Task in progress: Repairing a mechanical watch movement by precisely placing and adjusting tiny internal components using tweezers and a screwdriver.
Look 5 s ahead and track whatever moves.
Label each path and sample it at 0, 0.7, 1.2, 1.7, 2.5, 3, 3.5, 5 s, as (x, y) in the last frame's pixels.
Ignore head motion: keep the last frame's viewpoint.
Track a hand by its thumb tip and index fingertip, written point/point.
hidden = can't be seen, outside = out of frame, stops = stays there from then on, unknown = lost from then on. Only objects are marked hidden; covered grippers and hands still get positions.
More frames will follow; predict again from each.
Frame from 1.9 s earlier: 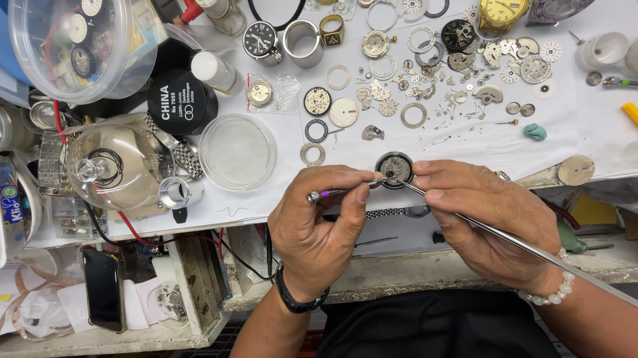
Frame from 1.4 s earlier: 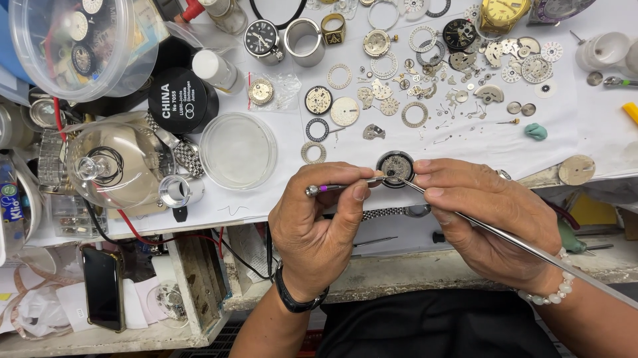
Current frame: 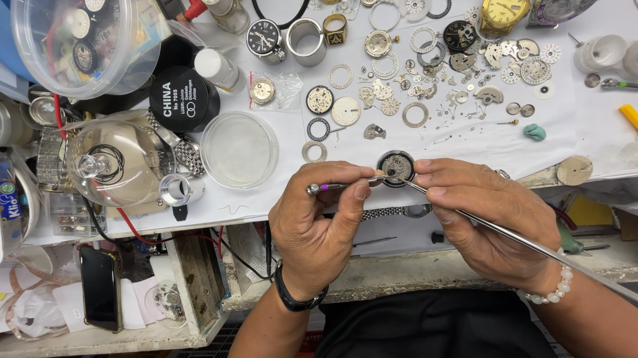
small screwdriver with purple band: (345, 184) (325, 183) (329, 150) (330, 148) (336, 152) (328, 150) (365, 151) (371, 147)
long steel tweezers: (518, 239) outside (623, 168) (636, 164) (569, 222) (517, 241) (509, 240) (509, 238)
round beige pith disc: (574, 169) (574, 169) (601, 129) (614, 113) stops
left hand: (362, 183)/(353, 172) (345, 176)/(327, 164) (341, 144)/(332, 135) (343, 145)/(336, 134) (351, 150)/(345, 141) (324, 165)/(353, 161) (391, 192)/(364, 156) (390, 188)/(366, 156)
right hand: (438, 206)/(429, 194) (561, 192)/(625, 150) (593, 146)/(636, 101) (635, 198)/(620, 137) (534, 188)/(560, 151) (442, 206)/(437, 195) (435, 205)/(430, 193) (432, 203)/(428, 193)

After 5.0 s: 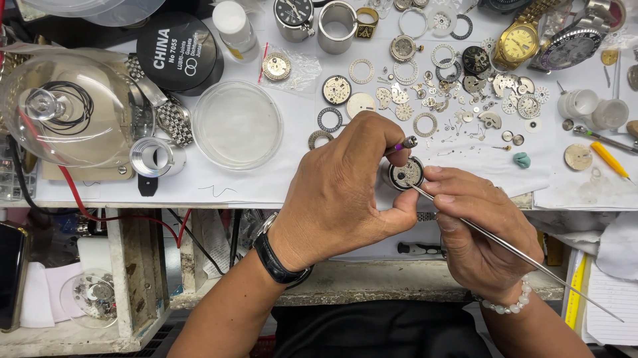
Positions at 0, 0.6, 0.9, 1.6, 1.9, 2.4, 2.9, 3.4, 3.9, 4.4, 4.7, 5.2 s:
small screwdriver with purple band: (398, 147) (399, 148) (398, 149) (399, 149) (401, 150) (367, 171) outside (450, 352) (438, 320) (590, 203) (592, 191) (590, 184)
long steel tweezers: (516, 252) (524, 251) (523, 252) (519, 253) (529, 249) (577, 249) (497, 350) (517, 338) (569, 322) (616, 279) (608, 252) (627, 188)
left hand: (406, 192)/(395, 155) (407, 190)/(397, 155) (412, 189)/(399, 153) (410, 189)/(397, 153) (412, 189)/(399, 155) (380, 182)/(383, 180) outside (467, 353)/(473, 327) (461, 315)/(459, 296) (456, 216)/(404, 128) (430, 189)/(429, 117) (446, 194)/(429, 113)
right hand: (444, 211)/(440, 202) (449, 213)/(444, 200) (446, 212)/(444, 201) (444, 208)/(442, 201) (458, 212)/(456, 198) (506, 224)/(506, 197) (446, 334)/(449, 308) (470, 320)/(472, 300) (501, 306)/(526, 281) (574, 217)/(587, 206) (585, 197)/(606, 193) (632, 172)/(627, 149)

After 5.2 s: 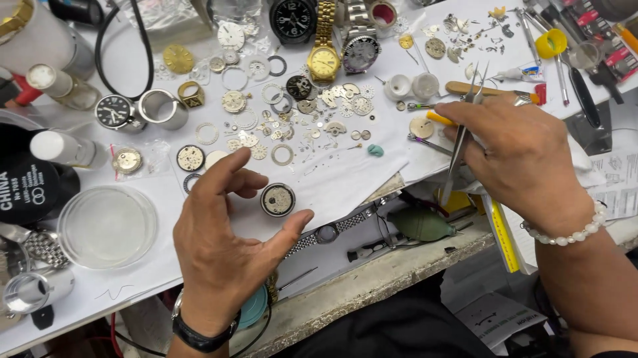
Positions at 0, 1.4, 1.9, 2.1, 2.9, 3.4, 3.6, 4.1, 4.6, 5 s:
long steel tweezers: (462, 137) (486, 193) (363, 228) (362, 224) (354, 226) (371, 223) (449, 151) (449, 116) (438, 206) (367, 218)
yellow oiler pen: (442, 119) (436, 123) (322, 203) (323, 201) (316, 202) (331, 199) (419, 114) (424, 82) (395, 159) (327, 195)
left hand: (306, 208)/(239, 156) (293, 208)/(236, 162) (287, 212)/(235, 162) (287, 213)/(235, 162) (284, 214)/(234, 162) (289, 210)/(238, 162) stops
right hand: (459, 122)/(444, 108) (437, 136)/(437, 127) (323, 208)/(333, 201) (322, 206)/(334, 199) (317, 208)/(326, 201) (333, 201)/(346, 194) (413, 111)/(426, 109) (421, 79)/(429, 71) (389, 158)/(407, 148) (328, 197)/(340, 189)

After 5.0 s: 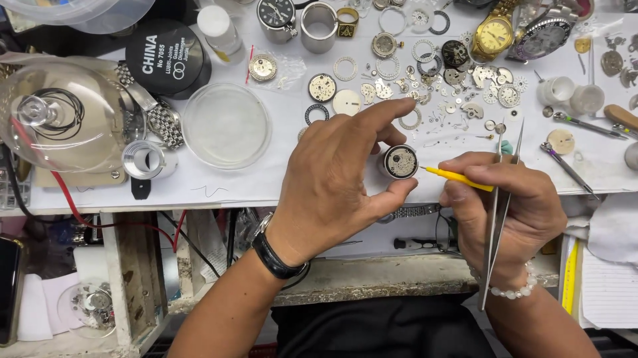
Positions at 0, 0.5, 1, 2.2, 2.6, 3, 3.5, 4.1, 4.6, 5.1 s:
long steel tweezers: (495, 217) (491, 216) (487, 216) (486, 217) (586, 199) (626, 144) (622, 155) (487, 216) stops
yellow oiler pen: (458, 178) (453, 179) (450, 179) (448, 181) (563, 143) (618, 94) (619, 96) (450, 180) stops
left hand: (410, 178)/(405, 108) (408, 178)/(406, 108) (407, 180)/(405, 109) (407, 178)/(405, 109) (418, 181)/(400, 109) (424, 184)/(403, 107) (426, 183)/(399, 106) (419, 186)/(400, 104) stops
right hand: (453, 181)/(476, 177) (445, 180)/(470, 178) (442, 181)/(465, 177) (439, 183)/(461, 179) (555, 141)/(580, 134) (612, 88)/(636, 84) (612, 89)/(637, 88) (443, 180)/(466, 176) stops

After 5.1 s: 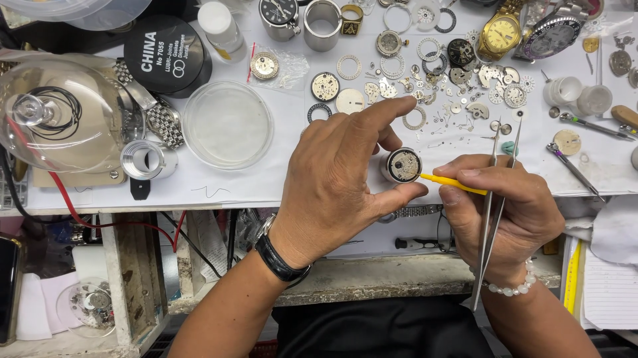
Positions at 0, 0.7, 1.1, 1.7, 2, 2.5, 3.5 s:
long steel tweezers: (489, 219) (493, 216) (488, 216) (487, 217) (554, 204) outside (606, 229)
yellow oiler pen: (453, 183) (454, 182) (449, 183) (450, 183) (523, 164) outside (597, 151)
right hand: (445, 182)/(465, 178) (448, 182)/(472, 177) (442, 182)/(465, 178) (443, 182)/(465, 179) (509, 166)/(549, 159) outside (584, 154)/(600, 144)

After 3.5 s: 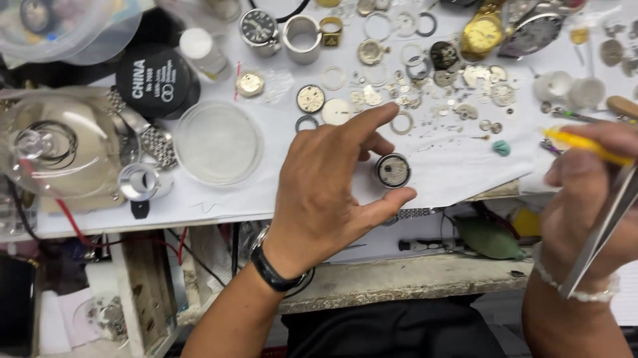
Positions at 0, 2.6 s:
yellow oiler pen: (588, 146) (614, 140)

